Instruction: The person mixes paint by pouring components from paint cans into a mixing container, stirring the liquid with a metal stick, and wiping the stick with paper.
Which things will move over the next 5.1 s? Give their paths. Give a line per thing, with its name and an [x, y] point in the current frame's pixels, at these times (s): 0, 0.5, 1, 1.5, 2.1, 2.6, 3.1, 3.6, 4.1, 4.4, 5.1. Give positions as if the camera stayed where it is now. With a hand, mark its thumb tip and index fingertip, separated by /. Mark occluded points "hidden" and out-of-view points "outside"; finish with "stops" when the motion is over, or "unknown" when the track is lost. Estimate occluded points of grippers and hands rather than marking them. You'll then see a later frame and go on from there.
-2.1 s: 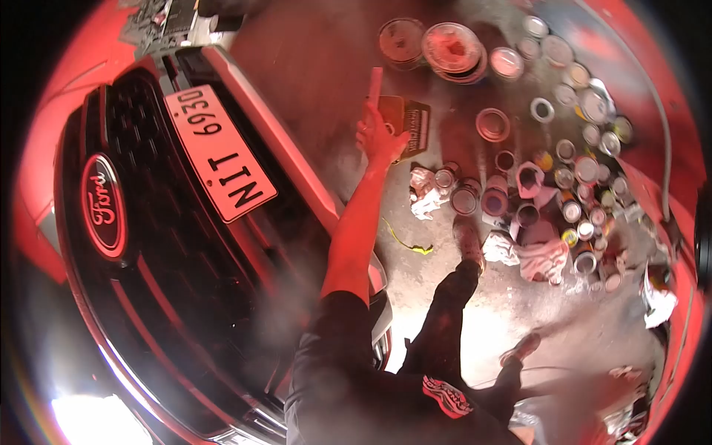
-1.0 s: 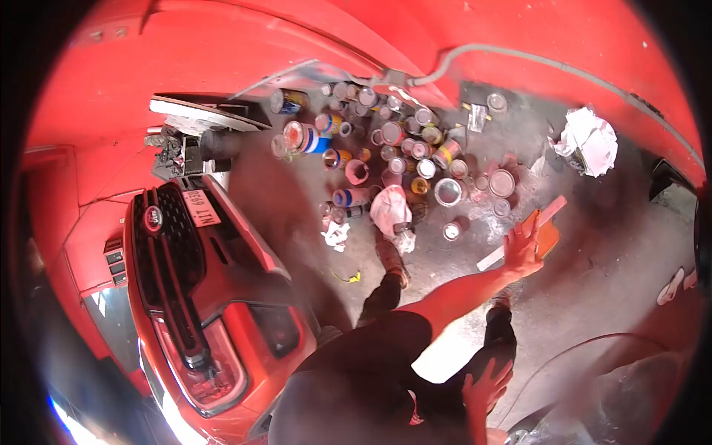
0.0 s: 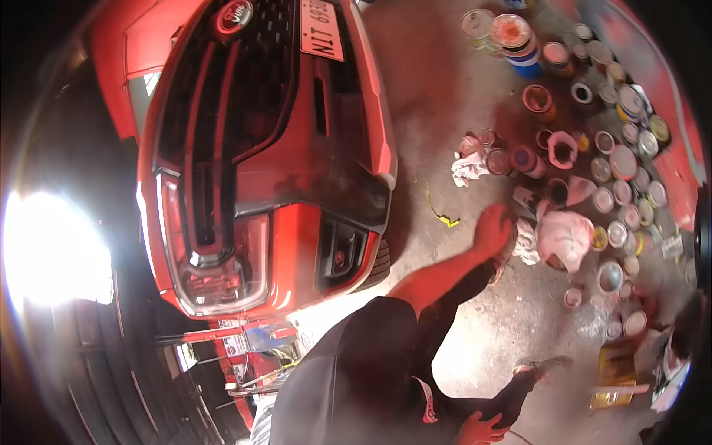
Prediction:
large Weber primer can: [497, 162] [500, 158] [499, 230] [582, 340] stops
large round can lid: [497, 162] [500, 193] [501, 230] [546, 290] [580, 349] stops
small green can: [488, 139] [488, 139] [488, 139] [488, 139] [488, 139] [494, 139] [483, 181] [473, 232] [498, 364] [526, 426] [575, 393]
small round can lid: [487, 138] [487, 138] [487, 138] [487, 138] [487, 138] hidden hidden hidden hidden hidden [575, 397]
paint-stained plastic mixing cup: [526, 200] [526, 200] [526, 200] [526, 200] [526, 200] [529, 202] [517, 206] [491, 300] [524, 427] outside [628, 396]
white paper strainer: [542, 208] [542, 208] [542, 208] [542, 208] [542, 208] [542, 206] [535, 209] [513, 298] [542, 441] outside [632, 399]
long white rag: [469, 166] [469, 166] [469, 166] [469, 166] [469, 166] [469, 166] [479, 165] [479, 184] [491, 298] [520, 359] [553, 367]
left hand: [511, 227]/[505, 207] [506, 180]/[505, 147] [485, 251]/[500, 220] [573, 352]/[587, 352] [499, 232]/[498, 226] [494, 152]/[492, 128] [486, 196]/[480, 175] [473, 248]/[459, 224] [486, 381]/[501, 371] [515, 435]/[531, 434] [573, 401]/[585, 394]
right hand: [481, 416]/[503, 414] [473, 389]/[489, 387] [477, 416]/[494, 414] [483, 438]/[498, 435] [495, 394]/[507, 389] [525, 205]/[542, 212] [522, 209]/[524, 214] [501, 313]/[504, 310] outside outside [619, 409]/[624, 406]

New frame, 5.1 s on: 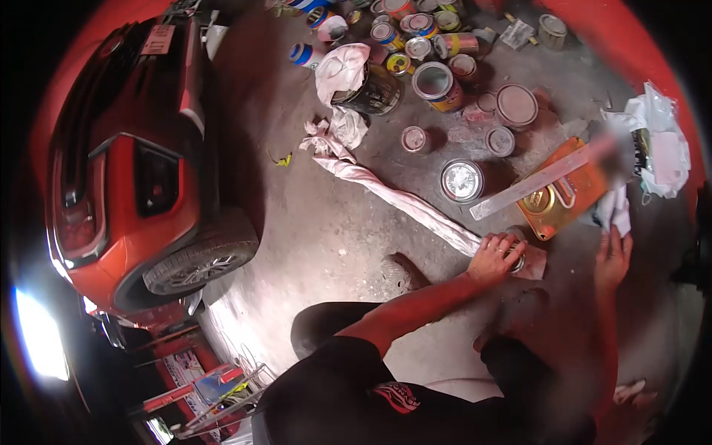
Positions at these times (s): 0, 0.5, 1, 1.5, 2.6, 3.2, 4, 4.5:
gold rectangular tin: [561, 191] [571, 176] [578, 111] [586, 99] [571, 107] stops
flat metal stirring stick: [542, 179] [558, 171] [573, 103] [575, 92] [570, 103] [570, 103] [592, 134] [587, 125]
paint-stained plastic mixing cup: [606, 211] [607, 214] [604, 202] [587, 177] [580, 179] stops
white paper strainer: [616, 209] [618, 216] [614, 203] [599, 179] [593, 175] [584, 176] [592, 187] [592, 187]
long white rag: [417, 208] [491, 328] [491, 328] [491, 328] [413, 209] [445, 237] [450, 232] [450, 232]
left hand: [516, 269]/[525, 242] [579, 226]/[569, 143] [603, 142]/[591, 88] [617, 125]/[590, 62] [371, 188]/[367, 180] [429, 217]/[428, 194] [455, 207]/[472, 166] [454, 197]/[486, 179]
right hand: [607, 236]/[613, 226] [608, 238]/[616, 232] [606, 231]/[611, 223] [592, 209]/[601, 190] [603, 238]/[608, 228] [577, 200]/[579, 188] [594, 115]/[595, 105] [569, 155]/[565, 145]

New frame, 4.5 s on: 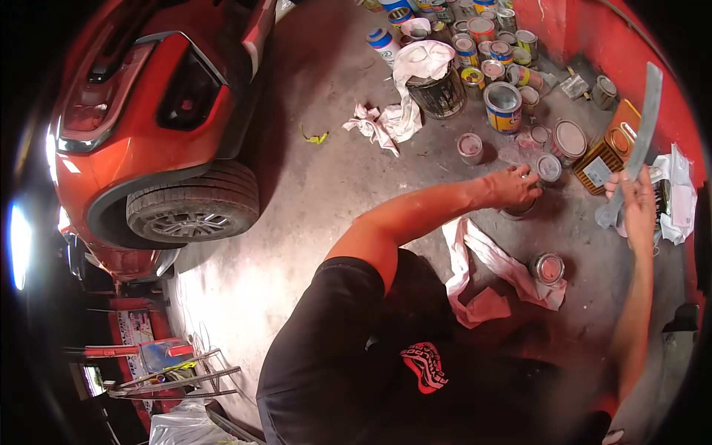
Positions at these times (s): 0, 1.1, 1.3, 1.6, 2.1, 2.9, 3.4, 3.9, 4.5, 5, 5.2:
flat metal stirring stick: [639, 150] [648, 196] [652, 200] [665, 216] [655, 212] [661, 235] [622, 224] [658, 239] [606, 250] [605, 276] [626, 246]
large round can lid: [520, 189] [469, 195] stops
small round can lid: [550, 268] [550, 268] [555, 268] [553, 270] [550, 274] [426, 157] stops
paint-stained plastic mixing cup: [606, 216] [606, 216] [606, 216] [606, 216] [606, 216] [606, 216] [606, 216] [586, 206] [509, 193] [486, 134] [515, 196]
white paper strainer: [623, 220] [623, 220] [623, 220] [623, 220] [623, 220] [623, 220] [623, 220] [649, 195] [590, 233] [592, 258] [592, 258]
left hand: [505, 204]/[540, 191] [508, 181]/[514, 176] [546, 274]/[560, 266] [550, 277]/[560, 266] [542, 285]/[564, 276] [396, 151]/[393, 158] [556, 226]/[564, 202] [586, 224]/[594, 178] [519, 221]/[517, 145] [519, 176]/[504, 135] [506, 226]/[512, 171]
right hand: [624, 171]/[620, 165] [631, 179]/[627, 181] [633, 184]/[628, 186] [644, 198]/[638, 201] [635, 196]/[629, 198] [659, 222]/[658, 225] [619, 232]/[622, 228] [649, 226]/[650, 217] [606, 227]/[602, 235] [607, 249]/[604, 257] [621, 242]/[621, 246]

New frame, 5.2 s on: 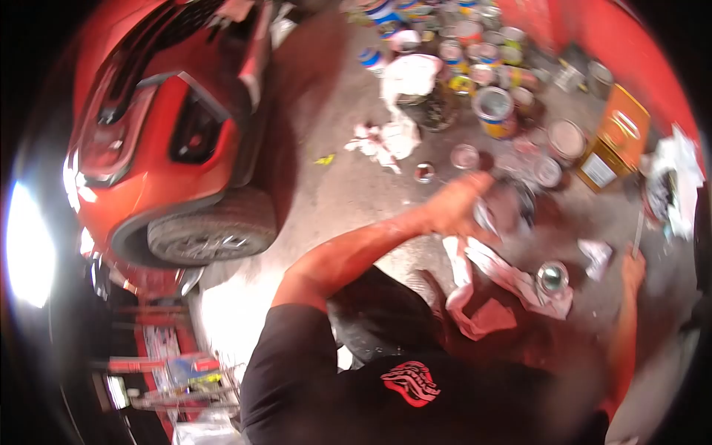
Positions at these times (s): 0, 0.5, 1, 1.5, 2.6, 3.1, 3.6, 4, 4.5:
flat metal stirring stick: [636, 245] [585, 206] [607, 203] [581, 215] [586, 220] [597, 212] [589, 216] stops
large Weber primer can: hidden hidden hidden [515, 202] [527, 172] [513, 145] [502, 128] [510, 130] [518, 130]
paint-stained plastic mixing cup: [504, 208] [551, 202] [570, 204] [567, 220] [564, 234] [558, 218] [540, 202] [536, 202] [535, 208]
left hand: [490, 241]/[494, 185] [531, 247]/[533, 176] [531, 238]/[537, 162] [508, 232]/[501, 176] [521, 206]/[522, 139] [517, 189]/[506, 121] [506, 174]/[518, 139] [509, 173]/[529, 156] [518, 175]/[542, 187]
right hand: [630, 241]/[631, 246] [562, 240]/[573, 181] [557, 224]/[584, 168] [564, 242]/[581, 191] [584, 231]/[588, 234] [577, 221]/[581, 223] [564, 209]/[568, 212] [560, 209]/[565, 212] [560, 214]/[564, 216]

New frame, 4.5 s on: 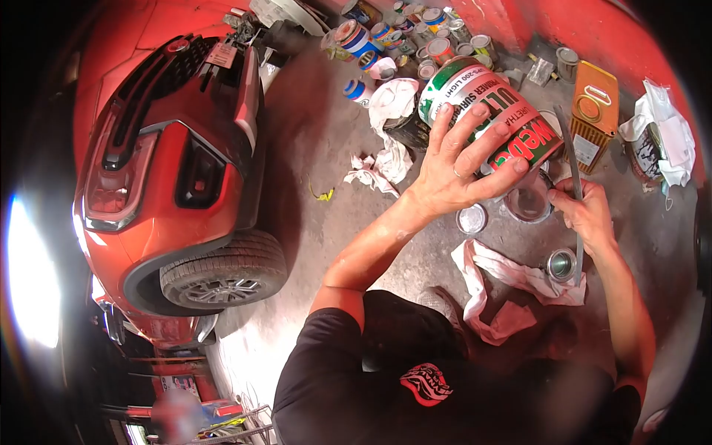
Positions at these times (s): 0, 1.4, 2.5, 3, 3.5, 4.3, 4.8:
large Weber primer can: [489, 121] [505, 148] [503, 142] [510, 144] [510, 160] [495, 169] [497, 181]
paint-stained plastic mixing cup: [527, 196] [542, 202] [541, 202] [542, 203] [543, 202] [554, 205] [556, 214]
left hand: [500, 164]/[521, 165] [514, 193]/[492, 117] [510, 178]/[535, 172] [516, 186]/[540, 186] [517, 198]/[495, 129] [508, 191]/[478, 155] [475, 233]/[458, 191]
right hand: [551, 194]/[555, 195] [561, 197]/[563, 203] [559, 194]/[560, 199] [559, 195]/[561, 197] [561, 195]/[564, 200] [572, 197]/[573, 200] [573, 211]/[578, 213]

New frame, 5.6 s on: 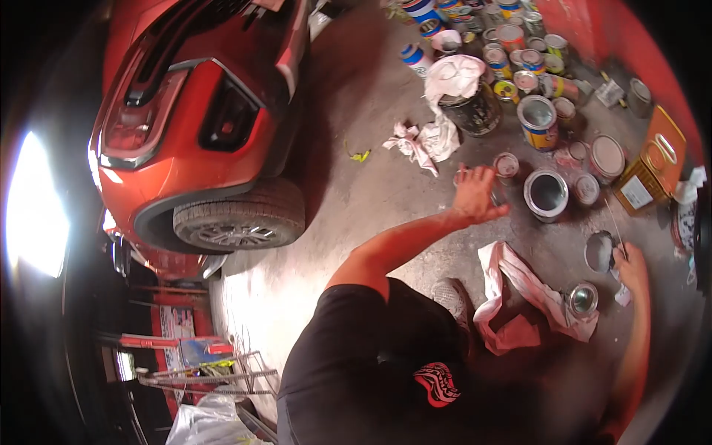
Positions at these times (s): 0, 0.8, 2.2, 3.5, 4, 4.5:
flat metal stirring stick: [622, 245] [614, 237] [612, 247] [637, 257] [672, 263] [682, 262]
large round can lid: [478, 191] [549, 194] [556, 189] stops
small green can: [581, 298] [581, 298] [548, 220] [557, 216] [565, 226] [571, 230]
left hand: [506, 210]/[494, 172] [546, 219]/[545, 184] [555, 269]/[550, 204] [551, 245]/[566, 195] [557, 249]/[582, 213] [559, 248]/[592, 223]
right hand: [615, 251]/[617, 254] [611, 245]/[614, 245] [606, 259]/[609, 254] [632, 268]/[621, 278] [687, 243]/[667, 256] [695, 243]/[676, 248]

